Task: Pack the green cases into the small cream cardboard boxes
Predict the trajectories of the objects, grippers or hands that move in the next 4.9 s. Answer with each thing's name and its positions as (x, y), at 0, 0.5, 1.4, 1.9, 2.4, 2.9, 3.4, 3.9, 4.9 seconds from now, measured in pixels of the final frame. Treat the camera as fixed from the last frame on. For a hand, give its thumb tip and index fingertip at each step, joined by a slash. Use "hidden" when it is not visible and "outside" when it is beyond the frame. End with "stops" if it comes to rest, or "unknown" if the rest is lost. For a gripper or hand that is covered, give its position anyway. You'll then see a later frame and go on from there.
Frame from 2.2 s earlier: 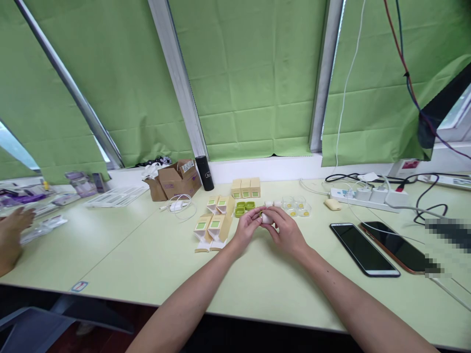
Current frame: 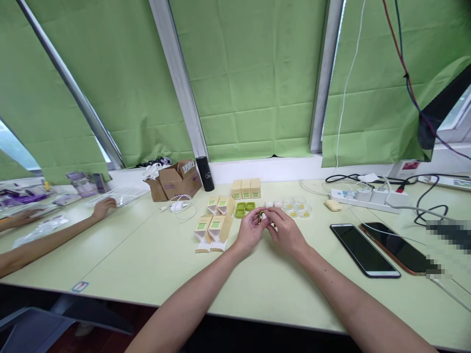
green case lid: (263, 216) (267, 215) (268, 209) (268, 214) (267, 217) (260, 209) (255, 208) (253, 206) (251, 205)
small white insert: (264, 217) (267, 217) (273, 206) (270, 209) (267, 211) (264, 213) (259, 212) (257, 211) (255, 209)
clear plastic case with yellow sticker: (305, 210) (305, 210) (305, 210) (305, 210) (305, 210) (304, 211) (304, 211) (302, 204) (270, 211)
left hand: (271, 219)/(267, 209) (270, 218)/(267, 208) (251, 212)/(250, 216) (266, 225)/(264, 205) (267, 223)/(268, 209) (263, 212)/(259, 207) (256, 207)/(256, 209) (252, 205)/(256, 208) (250, 205)/(253, 207)
right hand: (269, 222)/(261, 213) (269, 223)/(264, 207) (273, 210)/(274, 205) (274, 207)/(270, 215) (275, 206)/(272, 220) (286, 205)/(286, 208) (308, 216)/(305, 209) (304, 199)/(304, 200) (273, 212)/(274, 207)

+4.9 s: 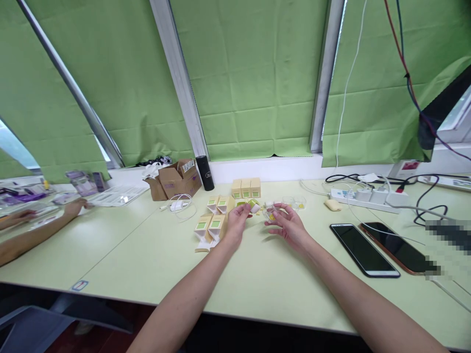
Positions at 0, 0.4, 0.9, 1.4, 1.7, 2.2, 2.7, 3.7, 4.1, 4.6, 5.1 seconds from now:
green case lid: (251, 204) (251, 204) (254, 206) (258, 208) (260, 208) (262, 210) (263, 212) (263, 213) (266, 212) stops
small white insert: (255, 209) (254, 209) (258, 211) (261, 214) (263, 214) (264, 216) hidden hidden hidden hidden hidden
clear plastic case with yellow sticker: (270, 211) (268, 220) (267, 218) (265, 220) (265, 221) (265, 221) (264, 221) (264, 221) (267, 220) (268, 218) (271, 216)
left hand: (250, 204)/(253, 206) (250, 204)/(253, 206) (253, 205)/(254, 209) (258, 208)/(256, 210) (259, 209)/(256, 211) (261, 211)/(258, 210) (265, 215)/(261, 212) (264, 215)/(262, 211) (267, 221)/(262, 208) (268, 224)/(263, 209) (265, 222)/(261, 207)
right hand: (273, 212)/(274, 207) (265, 224)/(264, 211) (267, 218)/(269, 211) (269, 218)/(270, 213) (269, 218)/(270, 213) (267, 221)/(268, 211) (264, 223)/(266, 210) (264, 222)/(265, 210) (267, 217)/(269, 207) (270, 215)/(270, 208) (277, 211)/(272, 210)

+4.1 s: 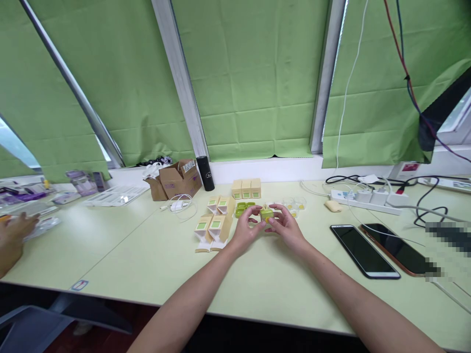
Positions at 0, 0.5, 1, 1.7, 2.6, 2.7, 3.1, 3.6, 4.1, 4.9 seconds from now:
green case lid: (266, 213) (267, 212) (270, 212) (267, 216) (263, 216) (264, 218) (266, 223) stops
clear plastic case with yellow sticker: (267, 221) (268, 219) (272, 216) (269, 210) (265, 220) (266, 223) (266, 229) stops
small cream cardboard box: (219, 227) (219, 227) (219, 227) (219, 227) (219, 227) (219, 227) (219, 227) (219, 227) (223, 217) (229, 227)
left hand: (267, 222)/(263, 209) (269, 224)/(263, 210) (265, 222)/(262, 207) (267, 220)/(262, 207) (267, 225)/(265, 211) (268, 227)/(266, 213) (270, 232)/(268, 218) (270, 232)/(267, 216) (233, 218)/(231, 210) (229, 237)/(224, 228)
right hand: (268, 218)/(270, 207) (271, 216)/(270, 208) (277, 211)/(273, 210) (273, 216)/(276, 204) (283, 209)/(286, 204) (282, 209)/(285, 205) (281, 211)/(283, 206) stops

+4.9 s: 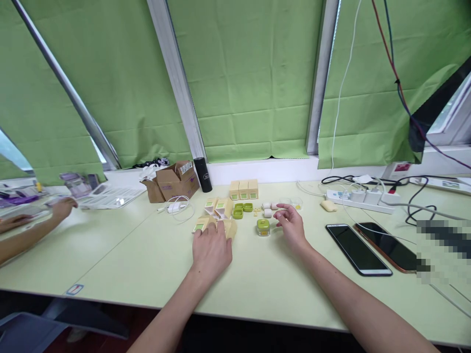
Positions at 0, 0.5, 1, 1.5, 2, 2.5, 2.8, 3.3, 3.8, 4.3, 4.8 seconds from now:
small cream cardboard box: (227, 228) (256, 196) (273, 200) (270, 209) (264, 216) (253, 210) (246, 196) (255, 201) (261, 207) stops
left hand: (227, 238)/(221, 229) (255, 212)/(253, 205) (266, 215)/(261, 197) (258, 217)/(257, 201) (252, 220)/(256, 216) (259, 219)/(248, 204) (251, 210)/(244, 198) (251, 207)/(240, 196) (253, 209)/(249, 199) (261, 220)/(259, 206) (260, 215)/(256, 203)
right hand: (276, 212)/(277, 207) (264, 216)/(263, 207) (273, 208)/(274, 202) (272, 220)/(269, 204) (276, 217)/(274, 202) (275, 216)/(274, 203) (275, 216)/(274, 203) (271, 220)/(269, 205) stops

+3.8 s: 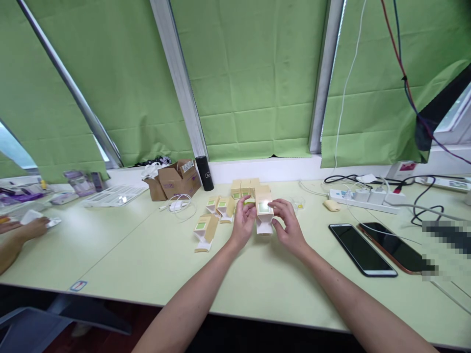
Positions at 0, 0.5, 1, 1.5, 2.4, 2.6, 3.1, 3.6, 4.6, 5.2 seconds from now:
left hand: (256, 208)/(251, 197) (264, 219)/(261, 205) (262, 214)/(258, 202) (261, 213)/(260, 203) (265, 217)/(263, 204) (267, 222)/(265, 201) (272, 229)/(264, 200) (265, 219)/(259, 201) (262, 215)/(256, 202) (261, 215)/(255, 203)

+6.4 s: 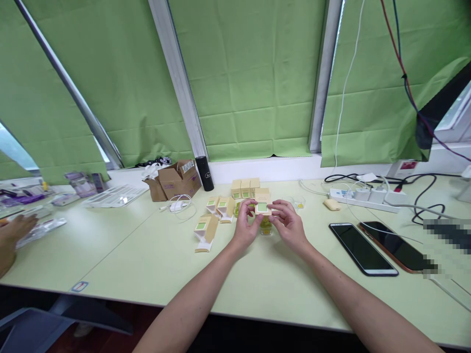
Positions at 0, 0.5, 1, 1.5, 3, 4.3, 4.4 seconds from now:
green case lid: (266, 224) (266, 224) (266, 224) (266, 224) (272, 220) stops
small cream cardboard box: (262, 202) (263, 202) (262, 200) (263, 196) (252, 212) (261, 220) (261, 220)
left hand: (263, 213)/(257, 204) (263, 213)/(257, 204) (261, 214)/(258, 202) (261, 213)/(257, 201) (254, 218)/(248, 208) (255, 213)/(259, 212) (254, 211)/(258, 210)
right hand: (270, 216)/(268, 208) (271, 215)/(268, 208) (270, 216)/(268, 206) (267, 223)/(262, 210) (278, 226)/(273, 219) stops

